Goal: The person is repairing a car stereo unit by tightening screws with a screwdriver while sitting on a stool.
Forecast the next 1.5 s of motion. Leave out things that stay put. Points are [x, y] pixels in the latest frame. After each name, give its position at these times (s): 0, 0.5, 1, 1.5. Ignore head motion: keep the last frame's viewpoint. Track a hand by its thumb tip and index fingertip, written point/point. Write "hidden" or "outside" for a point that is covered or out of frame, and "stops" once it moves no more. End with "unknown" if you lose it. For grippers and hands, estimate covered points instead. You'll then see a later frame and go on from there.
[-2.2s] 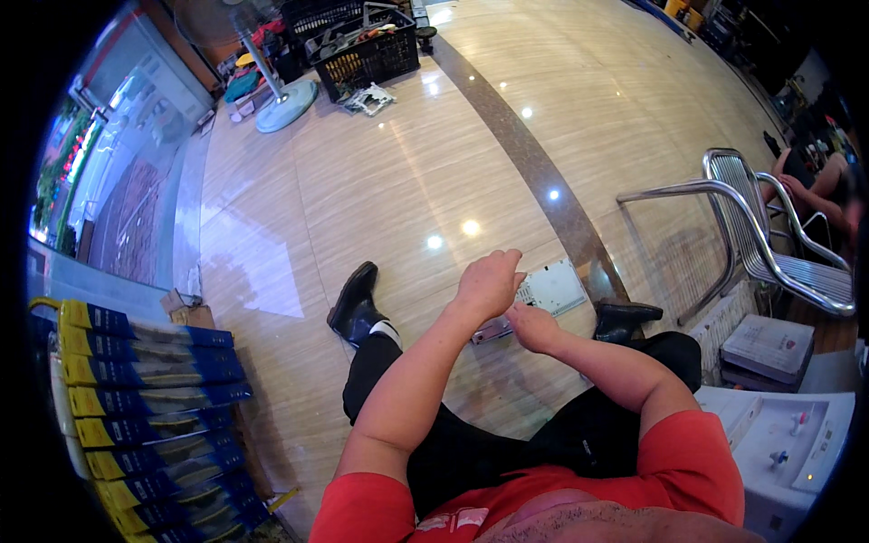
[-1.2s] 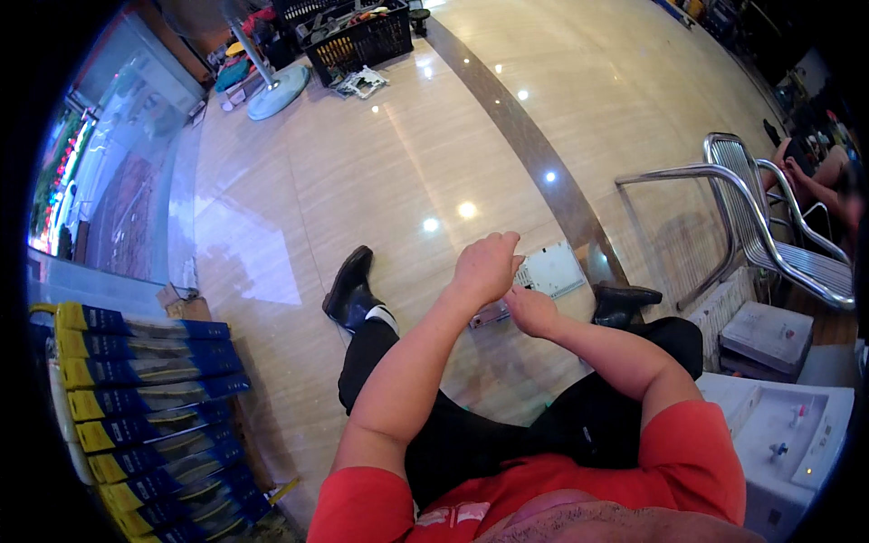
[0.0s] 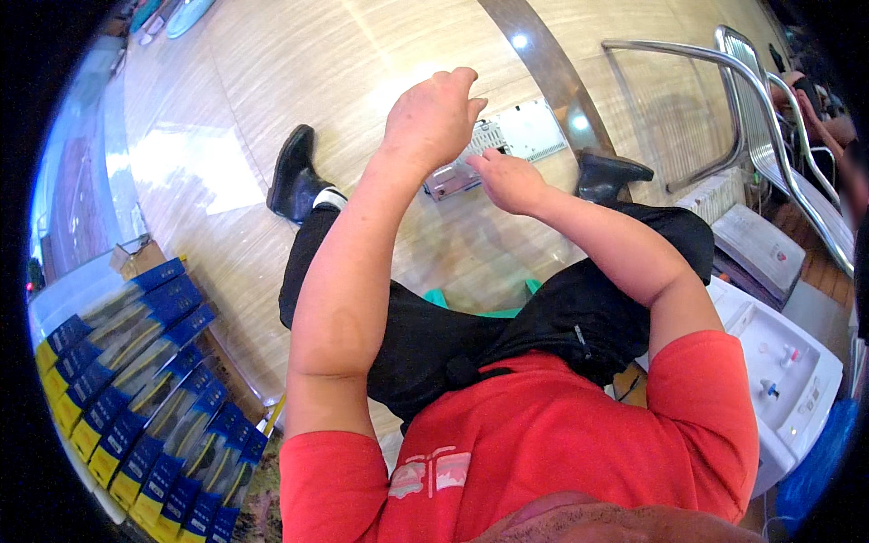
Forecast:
small screwdriver with dark handle: hidden hidden [502, 126] [711, 96]
left hand: [479, 102]/[466, 80] [483, 106]/[470, 84] [456, 97]/[440, 74] [361, 83]/[347, 61]
right hand: [488, 177]/[483, 168] [485, 173]/[490, 173] [503, 129]/[499, 113] [714, 104]/[719, 85]

